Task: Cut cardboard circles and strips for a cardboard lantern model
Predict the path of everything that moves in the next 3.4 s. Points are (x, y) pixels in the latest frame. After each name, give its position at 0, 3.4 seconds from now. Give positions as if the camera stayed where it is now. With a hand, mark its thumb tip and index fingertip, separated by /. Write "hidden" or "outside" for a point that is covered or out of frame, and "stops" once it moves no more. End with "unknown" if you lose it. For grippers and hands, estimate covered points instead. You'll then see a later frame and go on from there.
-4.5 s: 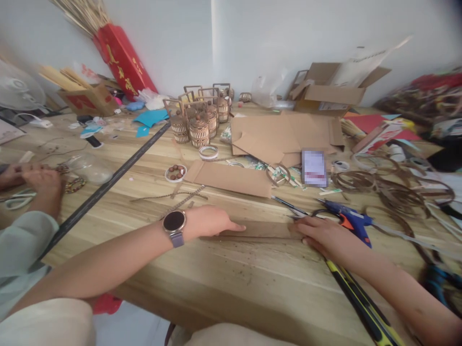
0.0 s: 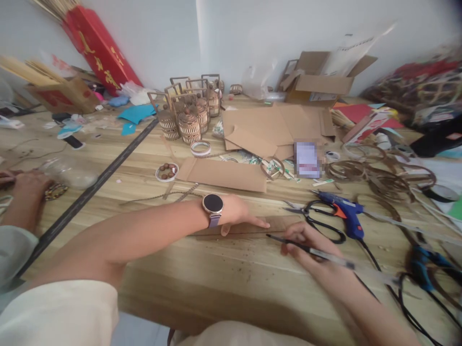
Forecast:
black and clear pen: (310, 251) (303, 260)
left hand: (220, 226)/(264, 228) (224, 226)/(251, 233)
right hand: (286, 242)/(288, 244) (285, 236)/(275, 232)

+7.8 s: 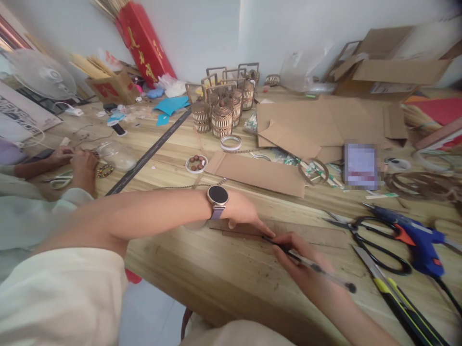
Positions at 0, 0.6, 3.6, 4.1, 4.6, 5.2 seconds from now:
cardboard template strip: (282, 232) (281, 230) (279, 222) stops
black and clear pen: (307, 262) (357, 245) (289, 208) stops
yellow and black utility knife: (396, 299) hidden (342, 294) (296, 255) (281, 253) (268, 248)
left hand: (232, 219)/(267, 239) (248, 226)/(266, 232) (233, 241)/(249, 235) (245, 212)/(251, 202) (261, 221)/(260, 200) (261, 221)/(260, 200)
right hand: (274, 246)/(273, 247) (334, 229)/(326, 223) (343, 303)/(309, 265) (296, 259)/(286, 253) (291, 253)/(280, 254) (298, 255)/(273, 249)

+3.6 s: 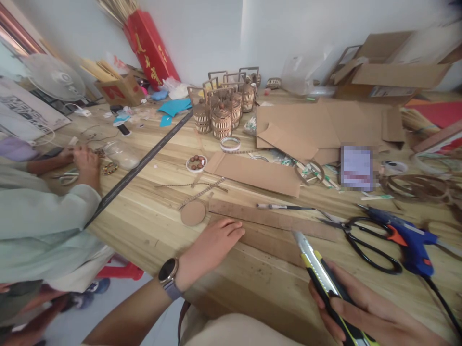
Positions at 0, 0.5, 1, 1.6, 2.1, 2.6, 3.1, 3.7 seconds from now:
brown cardboard strip: (263, 241) (261, 237) (252, 229) stops
yellow and black utility knife: (329, 288) (288, 252) (275, 250) (263, 245) (294, 250) (293, 249) (294, 253) (295, 253)
left hand: (229, 238)/(244, 232) (241, 210)/(248, 200) (256, 219)/(256, 199) (257, 219)/(256, 199) (256, 219)/(255, 200) (255, 218)/(255, 200) stops
right hand: (328, 294)/(300, 262) (288, 255)/(279, 250) (284, 250)/(274, 251) (290, 252)/(267, 246) (286, 257)/(264, 248) (274, 254)/(261, 248) (289, 258)/(267, 252) (291, 259)/(269, 253)

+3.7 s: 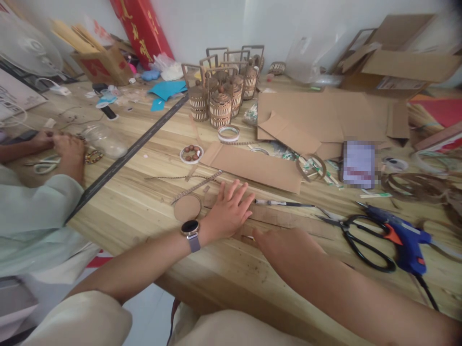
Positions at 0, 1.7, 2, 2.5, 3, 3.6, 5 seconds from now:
yellow and black utility knife: (292, 251) (309, 260) (307, 258) (316, 262) (324, 267) (334, 272) (368, 285)
left hand: (250, 212)/(252, 196) (250, 213)/(252, 194) (256, 214)/(254, 193) (258, 216)/(256, 195) stops
right hand: (288, 256)/(265, 249) (299, 257)/(277, 253) (294, 255)/(274, 248) (302, 258)/(281, 252) (293, 258)/(279, 255) (318, 261)/(295, 258) (345, 272)/(317, 267)

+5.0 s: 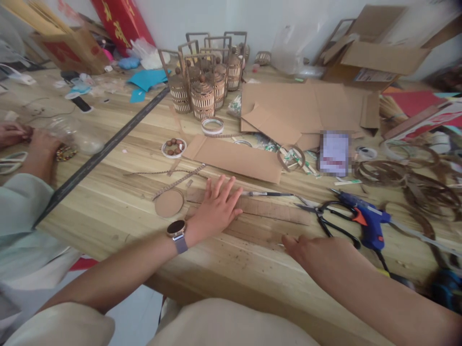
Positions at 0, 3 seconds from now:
yellow and black utility knife: (336, 262) (352, 268)
right hand: (316, 253)/(294, 251) (329, 257)/(331, 258)

